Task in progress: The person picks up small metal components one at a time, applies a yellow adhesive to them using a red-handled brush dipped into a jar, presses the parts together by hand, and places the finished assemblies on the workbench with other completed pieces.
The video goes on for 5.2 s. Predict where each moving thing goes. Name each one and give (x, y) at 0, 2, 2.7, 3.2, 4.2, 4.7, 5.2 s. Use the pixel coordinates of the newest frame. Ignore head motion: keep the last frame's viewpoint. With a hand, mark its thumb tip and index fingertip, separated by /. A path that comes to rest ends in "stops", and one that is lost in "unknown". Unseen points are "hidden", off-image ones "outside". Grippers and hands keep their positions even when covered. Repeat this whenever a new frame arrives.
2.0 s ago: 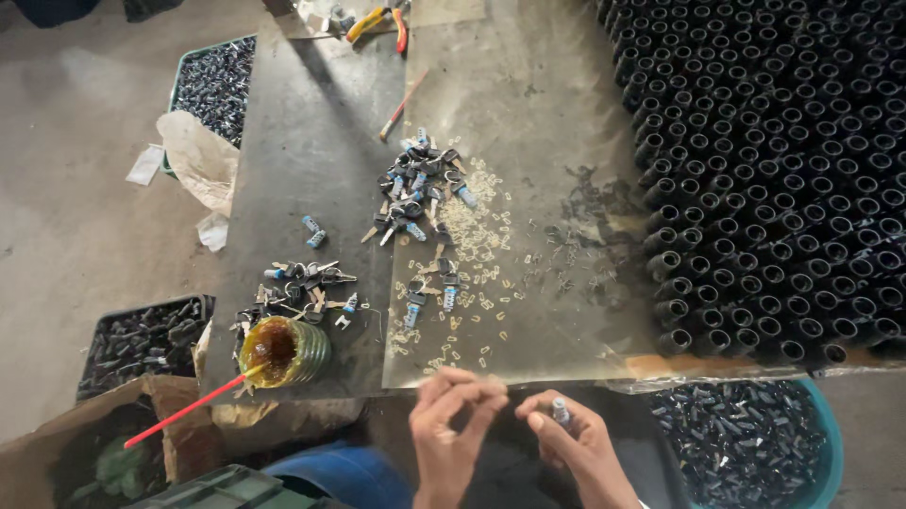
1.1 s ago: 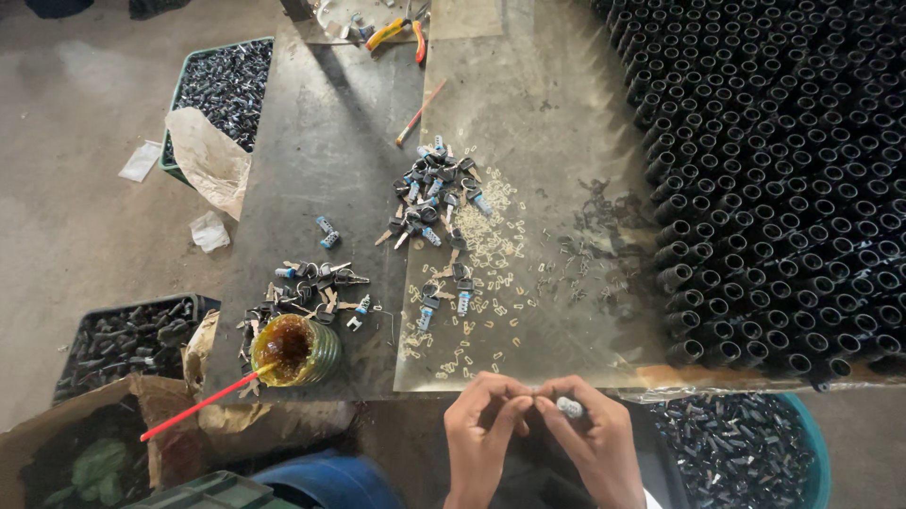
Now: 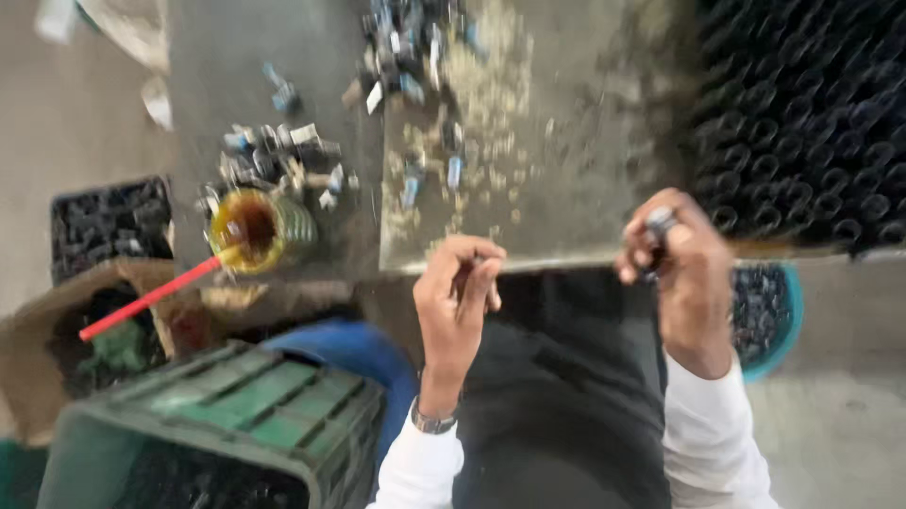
red-handled brush: (159, 294) (159, 294) (159, 294) (159, 294) (130, 300) (339, 271) (441, 289)
lock cylinder with keys: (657, 226) (526, 314) (521, 322) (495, 313) (502, 300) (538, 278) (566, 276)
left hand: (498, 264)/(499, 267) (513, 324)/(505, 322) (512, 323)/(506, 312) (340, 271)/(338, 254) (128, 291)/(121, 261) (307, 288)/(308, 277) (413, 299)/(421, 291)
right hand: (666, 234)/(636, 245) (528, 331)/(531, 322) (525, 325)/(524, 327) (528, 306)/(493, 308) (514, 313)/(512, 303) (552, 296)/(551, 280) (578, 292)/(573, 281)

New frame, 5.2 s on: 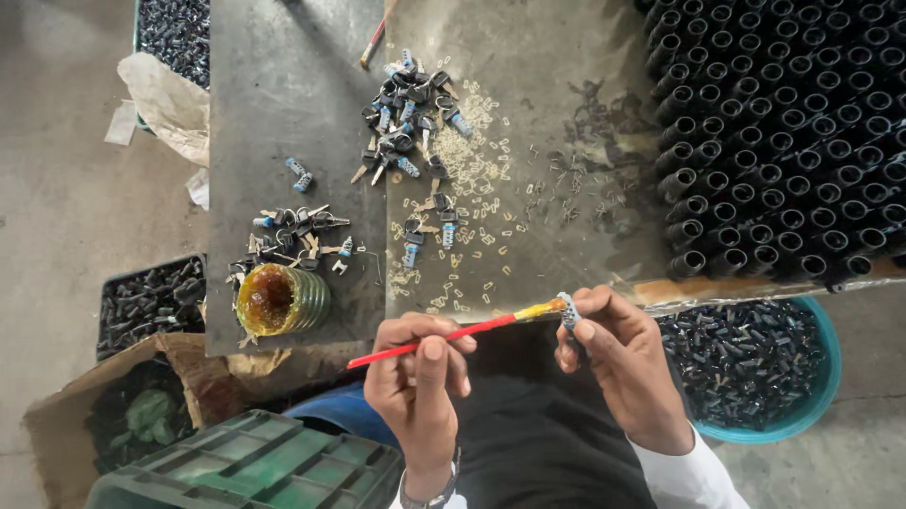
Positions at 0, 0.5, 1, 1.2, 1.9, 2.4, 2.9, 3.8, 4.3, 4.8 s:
red-handled brush: (456, 334) (461, 339) (402, 342) (272, 366) (203, 357) stops
lock cylinder with keys: (569, 312) (569, 316) (570, 322) (596, 330) hidden hidden hidden hidden hidden hidden
lock cylinder with keys: (411, 252) (411, 252) (411, 252) (411, 252) (411, 252) (548, 359) (608, 373) (580, 344) (591, 337) (562, 331)
left hand: (431, 338)/(438, 331) (439, 346)/(446, 341) (363, 355)/(379, 345) (219, 409)/(241, 390) (423, 246)/(406, 245) (603, 350)/(586, 322) (580, 307)/(563, 264) (534, 301)/(533, 292) (513, 300)/(504, 293) (449, 356)/(444, 349)
right hand: (582, 326)/(576, 316) (582, 329)/(575, 322) (584, 331)/(578, 321) (609, 336)/(595, 327) (719, 340)/(729, 316) (578, 383)/(567, 394) (620, 363)/(590, 383) (581, 346)/(564, 348) (589, 341)/(569, 338) (569, 322)/(539, 329)

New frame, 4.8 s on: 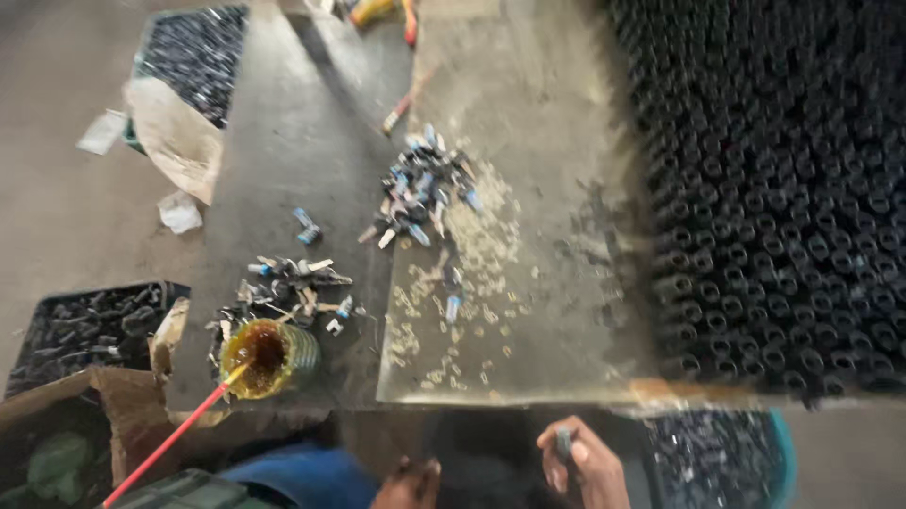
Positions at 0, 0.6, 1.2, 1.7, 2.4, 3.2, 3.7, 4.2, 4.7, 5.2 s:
lock cylinder with keys: (563, 443) (553, 443) (576, 459) (595, 447) (598, 446) (595, 442) (586, 447) (576, 436) (574, 438) (552, 481)
left hand: (441, 453)/(437, 445) (451, 493)/(450, 486) (529, 473)/(531, 465) (545, 457)/(545, 467) (538, 433)/(542, 444) (560, 447)/(559, 441) (556, 450)/(555, 443) (562, 444)/(561, 433) (565, 438)/(562, 427) (508, 467)/(503, 460)
right hand: (579, 442)/(546, 442) (566, 452)/(539, 446) (588, 473)/(564, 460) (603, 467)/(594, 461) (629, 447)/(585, 445) (608, 460)/(595, 445) (589, 462)/(587, 447) (583, 456)/(586, 444) (579, 458)/(581, 444) (563, 498)/(560, 483)

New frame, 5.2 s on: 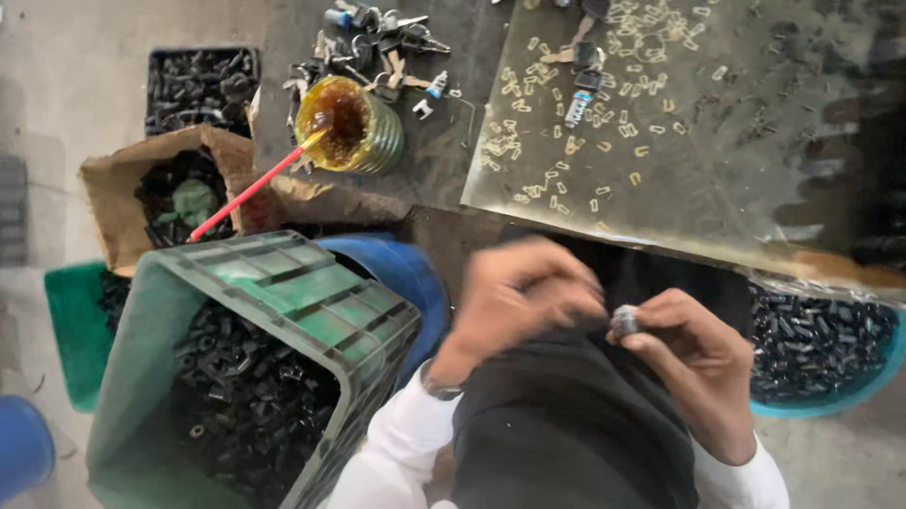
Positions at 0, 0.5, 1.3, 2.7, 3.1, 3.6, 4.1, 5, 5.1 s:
red-handled brush: (256, 187) (245, 176) (496, 304) (295, 254) (354, 152) stops
lock cylinder with keys: (624, 322) (633, 280) (637, 301) (665, 288) (803, 330) hidden hidden hidden hidden
lock cylinder with keys: (578, 106) (578, 106) (578, 106) (578, 106) (578, 106) (607, 125) (706, 329) (681, 300) (678, 296)
left hand: (581, 296)/(577, 287) (256, 147)/(190, 153) (472, 293)/(485, 282) (264, 248)/(273, 241) (328, 224)/(244, 229) (650, 127)/(634, 115) (690, 144)/(723, 107) (629, 277)/(635, 262) (634, 282)/(639, 265)
right hand: (631, 341)/(633, 327) (636, 297)/(640, 283) (650, 316)/(642, 304) (674, 304)/(672, 293) (789, 344)/(802, 340) (745, 327)/(787, 317) (725, 328)/(712, 307) (661, 300)/(653, 290) (655, 295)/(648, 285)

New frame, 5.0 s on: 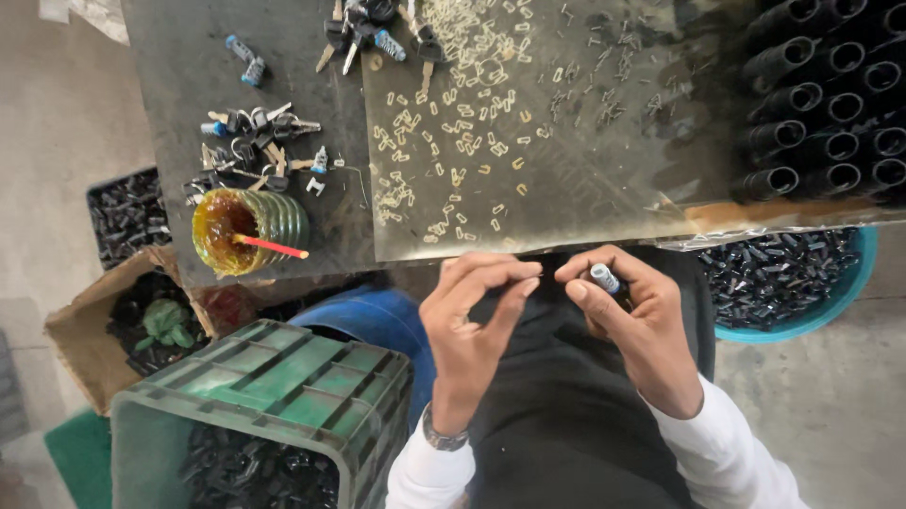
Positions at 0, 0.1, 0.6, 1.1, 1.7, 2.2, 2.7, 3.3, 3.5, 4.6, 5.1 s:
red-handled brush: (260, 243) (260, 243) (260, 243) (260, 243) (260, 243) (260, 243) (284, 236) (409, 322) (440, 317) (164, 270) (164, 270)
lock cylinder with keys: (604, 277) (602, 274) (606, 266) (651, 217) (601, 287) (602, 294) (583, 292) (568, 292) (585, 292) (734, 276) hidden
left hand: (529, 282)/(526, 268) (534, 286)/(529, 270) (529, 265)/(524, 262) (489, 265)/(490, 267) (555, 299)/(547, 286) (569, 306)/(559, 293) (266, 255)/(221, 246) (353, 360)/(379, 338) (397, 347)/(415, 327) (195, 311)/(161, 314) unknown
right hand: (573, 290)/(567, 281) (566, 286)/(560, 279) (557, 264)/(562, 255) (622, 212)/(594, 191) (588, 309)/(596, 291) (595, 317)/(598, 297) (579, 319)/(583, 303) (588, 318)/(594, 301) (600, 319)/(608, 300) (728, 288)/(740, 284) (749, 257)/(785, 228)

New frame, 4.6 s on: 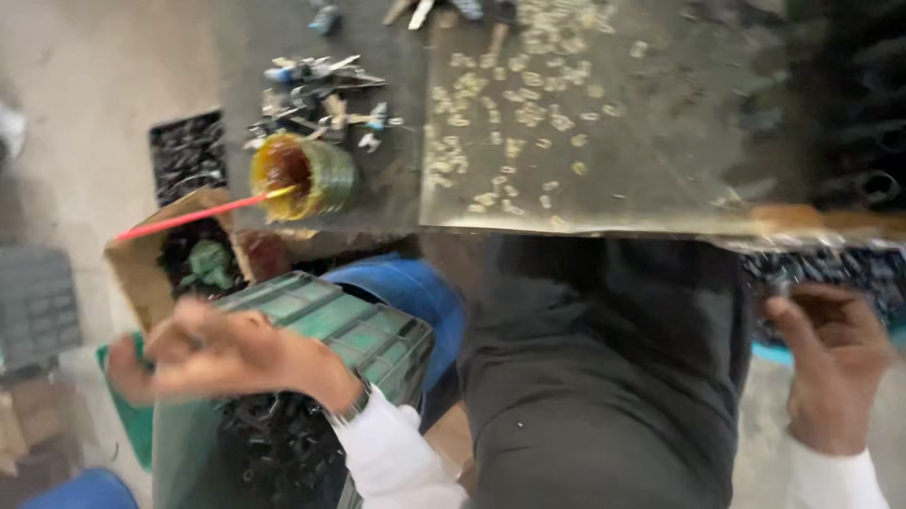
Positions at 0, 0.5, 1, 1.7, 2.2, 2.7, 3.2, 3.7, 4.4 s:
lock cylinder with keys: hidden hidden hidden outside (749, 241) (750, 330) (709, 277) (693, 264) (649, 272)
pile of lock cylinders with keys: (446, 10) hidden hidden (469, 72) stops
right hand: (772, 299)/(786, 296) (802, 270)/(850, 243) (853, 276)/(887, 255) (867, 295)/(883, 277) (723, 270)/(742, 221) (743, 337)/(736, 313) (727, 285)/(686, 276) (704, 277)/(669, 251) (673, 279)/(634, 266)

